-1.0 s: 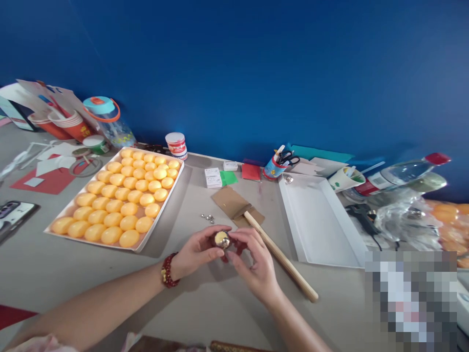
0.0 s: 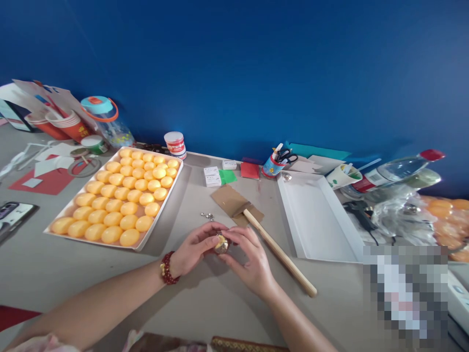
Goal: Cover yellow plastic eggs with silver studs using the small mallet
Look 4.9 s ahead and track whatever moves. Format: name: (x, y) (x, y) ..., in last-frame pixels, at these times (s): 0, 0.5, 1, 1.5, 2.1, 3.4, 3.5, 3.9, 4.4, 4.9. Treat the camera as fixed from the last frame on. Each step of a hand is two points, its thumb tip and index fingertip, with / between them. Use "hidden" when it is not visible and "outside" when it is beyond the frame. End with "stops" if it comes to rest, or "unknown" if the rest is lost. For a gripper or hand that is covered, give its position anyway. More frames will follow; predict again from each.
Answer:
yellow egg with silver studs: (221, 244) (220, 245) (216, 230) (215, 228) (214, 228) (211, 226) stops
small wooden-handled mallet: (276, 248) (276, 248) (276, 245) (268, 247) (264, 250) (260, 247) stops
left hand: (220, 238)/(226, 230) (219, 236)/(225, 231) (215, 232)/(225, 223) (222, 237)/(224, 220) (223, 236)/(224, 220) (214, 230)/(218, 219) (213, 228)/(218, 219) (213, 230)/(218, 220) (215, 233)/(219, 217) (214, 233)/(218, 215)
right hand: (224, 252)/(222, 234) (221, 254)/(222, 234) (260, 230)/(258, 224) (258, 237)/(250, 230) (250, 241)/(241, 234) stops

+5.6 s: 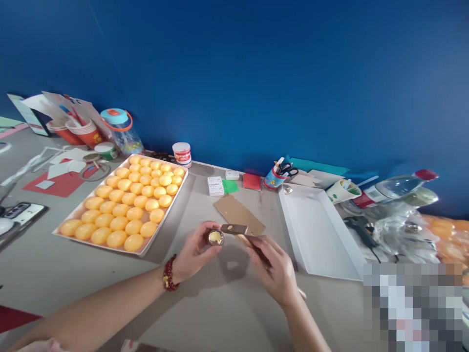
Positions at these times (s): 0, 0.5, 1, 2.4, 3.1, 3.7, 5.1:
yellow egg with silver studs: (215, 238) (212, 237) (215, 236) (199, 235) (201, 228) (217, 239) (221, 241)
small wooden-handled mallet: (262, 257) (259, 261) (265, 253) (276, 256) stops
left hand: (220, 246)/(221, 227) (218, 244)/(222, 228) (219, 245)/(224, 229) (199, 220)/(206, 234) (196, 220)/(205, 219) (213, 233)/(221, 230) (217, 240)/(227, 233)
right hand: (252, 249)/(245, 241) (250, 255)/(242, 245) (257, 246)/(251, 238) (247, 236)/(244, 230) (218, 231)/(215, 232) (230, 238)/(233, 240) (236, 241)/(236, 244)

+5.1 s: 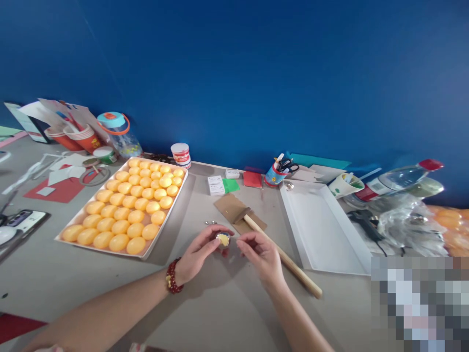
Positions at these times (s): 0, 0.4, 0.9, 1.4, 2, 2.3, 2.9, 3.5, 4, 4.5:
left hand: (219, 239)/(229, 232) (227, 249)/(231, 231) stops

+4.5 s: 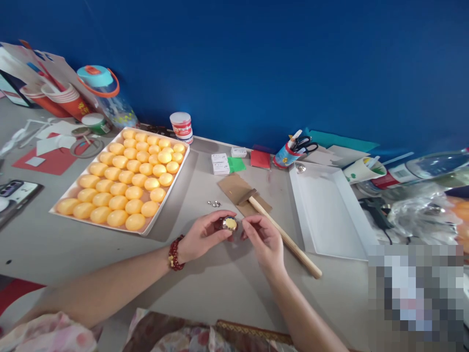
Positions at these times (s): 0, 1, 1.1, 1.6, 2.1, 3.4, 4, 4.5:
yellow egg with silver studs: (229, 225) (222, 210) (221, 210) (220, 212) (220, 211) (220, 210) (218, 214) (226, 223)
small wooden-handled mallet: (281, 234) (275, 234) (274, 234) (271, 234) (270, 234) (269, 233) (278, 232) (274, 228)
left hand: (231, 232)/(237, 215) (222, 214)/(222, 204) (222, 215)/(223, 204) (223, 215)/(223, 205) (224, 215)/(223, 204) (223, 215)/(222, 204) (222, 216)/(223, 207) (229, 230)/(234, 214)
right hand: (246, 221)/(244, 224) (263, 227)/(255, 218) (262, 227)/(253, 216) (258, 226)/(249, 217) (257, 227)/(248, 217) (258, 226)/(249, 216) (261, 215)/(257, 208) (264, 219)/(259, 213)

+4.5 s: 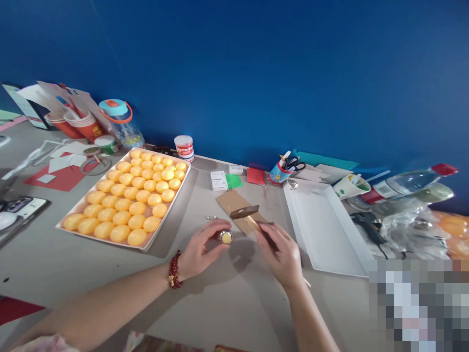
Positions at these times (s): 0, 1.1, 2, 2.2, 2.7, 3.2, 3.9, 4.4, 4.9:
yellow egg with silver studs: (225, 238) (202, 216) (207, 220) (212, 223) (223, 230) (227, 242) stops
silver stud: hidden hidden hidden hidden (234, 228) (234, 234) (234, 249) stops
left hand: (227, 245)/(232, 229) (203, 214)/(208, 209) (209, 222)/(211, 210) (215, 228)/(216, 213) (227, 232)/(229, 222) (230, 247)/(232, 233) (230, 253)/(233, 231) stops
right hand: (260, 233)/(255, 228) (256, 227)/(251, 222) (221, 230)/(218, 232) (225, 234)/(221, 238) (238, 230)/(236, 232) (238, 235)/(239, 235) (237, 250)/(240, 253) stops

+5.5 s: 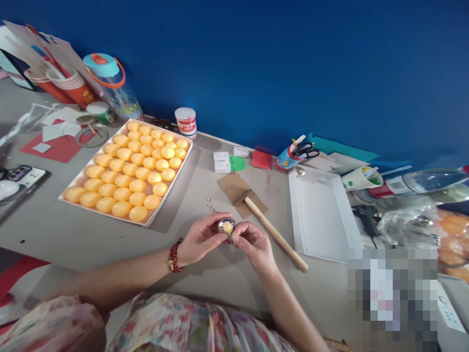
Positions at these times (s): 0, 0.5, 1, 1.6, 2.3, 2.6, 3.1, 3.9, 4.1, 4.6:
yellow egg with silver studs: (226, 227) (226, 226) (226, 226) (226, 227) (226, 226) (225, 226) (225, 228) (222, 219) (221, 216) (215, 211)
small wooden-handled mallet: (273, 231) (273, 231) (273, 231) (273, 231) (273, 231) (273, 231) (273, 231) (273, 231) (273, 230) (263, 236)
left hand: (226, 236)/(232, 217) (226, 236)/(231, 217) (226, 236)/(232, 217) (226, 235)/(232, 218) (225, 235)/(230, 217) (226, 235)/(229, 218) (225, 237)/(229, 219) (220, 224)/(226, 209) (218, 220)/(222, 210) (213, 213)/(215, 205)
right hand: (233, 235)/(235, 238) (233, 235)/(235, 238) (234, 234)/(235, 237) (234, 234)/(235, 236) (234, 232)/(234, 237) (233, 233)/(233, 237) (233, 233)/(234, 239) (263, 219)/(259, 212) (267, 216)/(261, 208) (255, 233)/(249, 223)

